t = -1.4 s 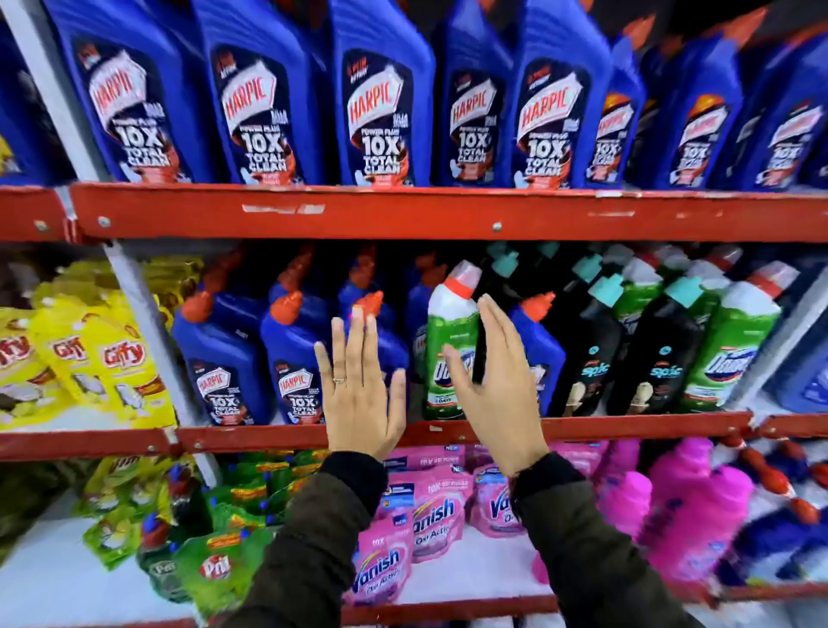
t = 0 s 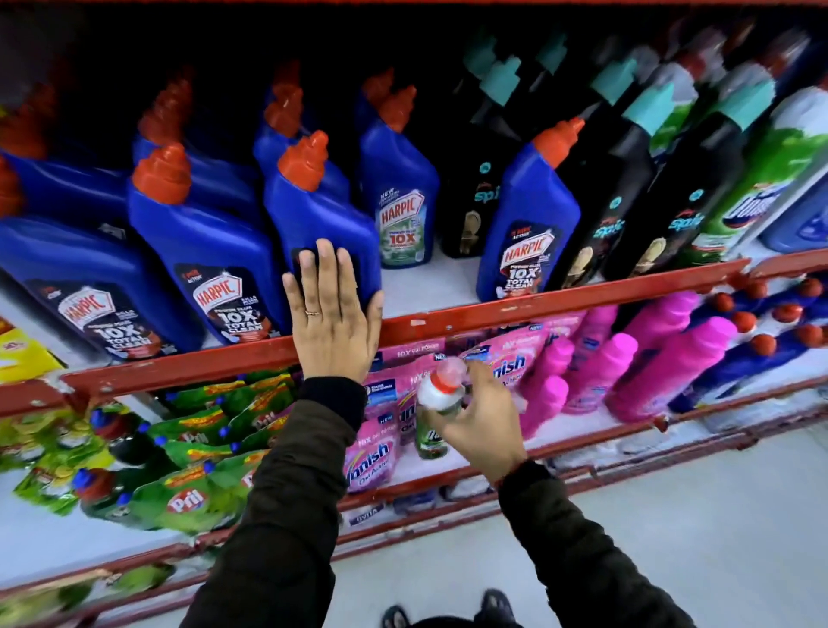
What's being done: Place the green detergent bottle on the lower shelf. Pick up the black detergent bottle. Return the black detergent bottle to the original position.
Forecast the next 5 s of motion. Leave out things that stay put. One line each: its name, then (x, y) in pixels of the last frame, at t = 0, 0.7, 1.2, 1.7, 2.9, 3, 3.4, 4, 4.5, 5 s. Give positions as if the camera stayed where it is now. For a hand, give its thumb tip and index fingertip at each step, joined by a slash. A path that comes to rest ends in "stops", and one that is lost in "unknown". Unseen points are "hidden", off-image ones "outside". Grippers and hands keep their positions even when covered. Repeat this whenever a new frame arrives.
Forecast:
blue Harpic bottle with orange cap: (528, 225) (528, 225) (512, 220) (416, 230) (428, 237) stops
black Spic detergent bottle with teal cap: (683, 192) (683, 192) (683, 192) (683, 192) (689, 193) (692, 191) (577, 197) (515, 221) (524, 218) (524, 218)
right hand: (421, 406)/(448, 379) (483, 327)/(520, 297) (494, 201)/(542, 182) (381, 207)/(432, 171) (676, 154)/(730, 154) (679, 149)/(746, 145) (560, 119)/(625, 133) (492, 166)/(555, 138) (467, 346)/(490, 340) (433, 412)/(457, 392)

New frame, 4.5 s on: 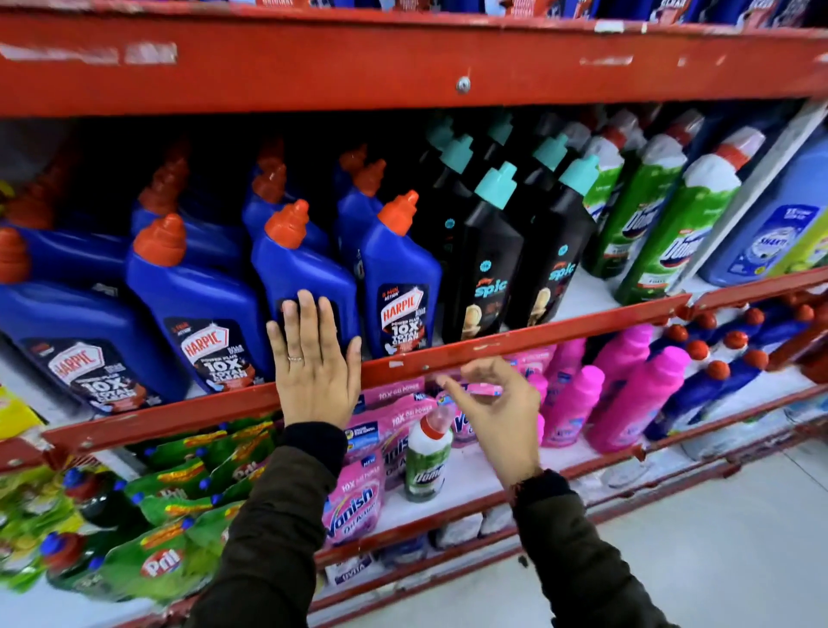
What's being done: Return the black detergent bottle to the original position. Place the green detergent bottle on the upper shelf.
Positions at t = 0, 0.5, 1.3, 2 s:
green Domex detergent bottle: (428, 454) (431, 451) (705, 202) (633, 232)
right hand: (442, 383)/(463, 376) (414, 451)/(438, 430) (681, 176)/(768, 164) (619, 206)/(673, 186)

